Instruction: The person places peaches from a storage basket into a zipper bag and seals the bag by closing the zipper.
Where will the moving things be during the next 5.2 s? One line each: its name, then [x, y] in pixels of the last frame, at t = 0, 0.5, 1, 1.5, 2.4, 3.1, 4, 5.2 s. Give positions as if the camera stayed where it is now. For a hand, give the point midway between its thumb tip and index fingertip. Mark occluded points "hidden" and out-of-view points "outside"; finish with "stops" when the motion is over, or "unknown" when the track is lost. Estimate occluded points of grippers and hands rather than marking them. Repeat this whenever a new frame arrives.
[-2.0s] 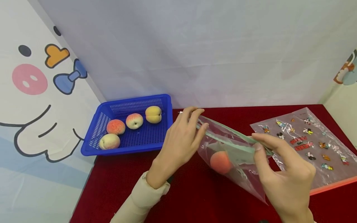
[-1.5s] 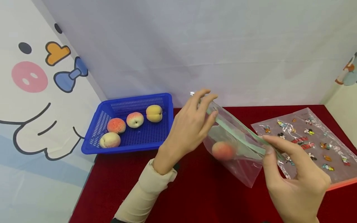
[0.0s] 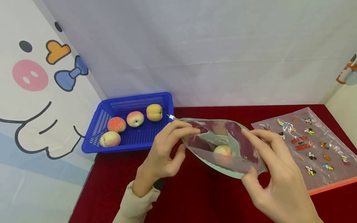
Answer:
clear zipper bag with green seal: [222, 147] [220, 146] [217, 149] [216, 148] [214, 147] [217, 146] stops
pale yellow peach with pink blush: [110, 139] [110, 139] [110, 139] [110, 139] [114, 139] [114, 138] [114, 137] [117, 129]
left hand: [186, 136] [173, 134] [147, 127] [132, 122] [120, 123] [116, 131] [119, 133] [123, 127]
right hand: [243, 149] [240, 151] [242, 155] [237, 159] [246, 160] [250, 163] stops

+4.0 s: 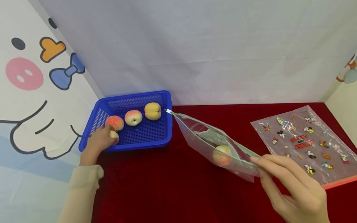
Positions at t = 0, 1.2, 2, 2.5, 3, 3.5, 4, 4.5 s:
pale yellow peach with pink blush: [112, 137] [114, 129] [126, 126] [134, 125] [146, 129] [160, 134] [173, 140] [179, 149]
left hand: [117, 133] [121, 126] [132, 121] [140, 121] [151, 126] [166, 132] [178, 138] [183, 149]
right hand: [250, 164] [250, 162] [250, 164] [245, 166] [249, 163] [250, 169] [254, 170] [258, 166]

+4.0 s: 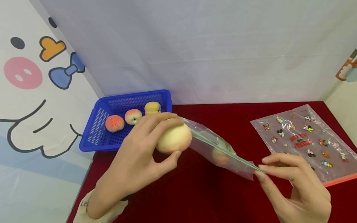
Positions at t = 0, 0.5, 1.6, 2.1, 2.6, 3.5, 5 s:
clear zipper bag with green seal: [215, 148] [216, 144] [219, 143] [222, 147] [227, 150] [226, 154] [233, 167]
pale yellow and red peach: [221, 156] [221, 156] [221, 156] [221, 156] [221, 156] [221, 156] [243, 181]
pale yellow peach with pink blush: [173, 138] [178, 148] [184, 154] [189, 148] [195, 141] [202, 141] [205, 144]
left hand: [178, 136] [183, 148] [189, 153] [194, 149] [198, 141] [204, 140] [205, 138]
right hand: [254, 168] [258, 164] [258, 158] [259, 160] [252, 154] [247, 155] [246, 139]

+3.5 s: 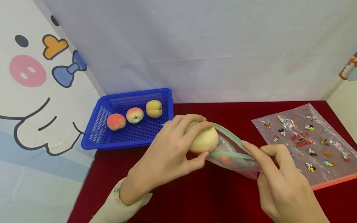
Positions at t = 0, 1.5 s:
clear zipper bag with green seal: [228, 152] [235, 164]
pale yellow and red peach: [224, 156] [245, 178]
right hand: [248, 153] [248, 137]

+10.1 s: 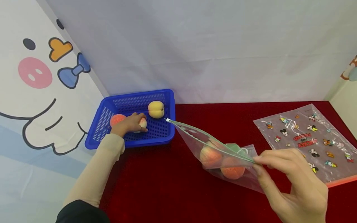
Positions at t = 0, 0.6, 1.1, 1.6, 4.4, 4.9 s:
red-speckled cream peach: [141, 123] [139, 121] [141, 121] [151, 118] [209, 156] [213, 164]
left hand: [147, 124] [145, 121] [149, 119] [159, 115] [215, 156] [214, 161]

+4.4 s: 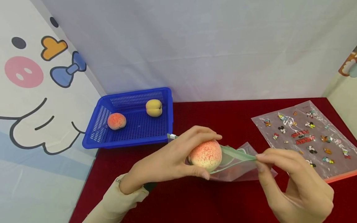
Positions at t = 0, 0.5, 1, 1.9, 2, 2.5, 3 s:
clear zipper bag with green seal: hidden hidden [232, 163] [235, 159] [234, 159] [237, 160] [240, 161]
red-speckled cream peach: [206, 155] [211, 162] [207, 157] [205, 146] [205, 147] [213, 152] [217, 154]
left hand: [212, 155] [212, 160] [210, 155] [205, 148] [207, 149] [208, 154] [210, 159]

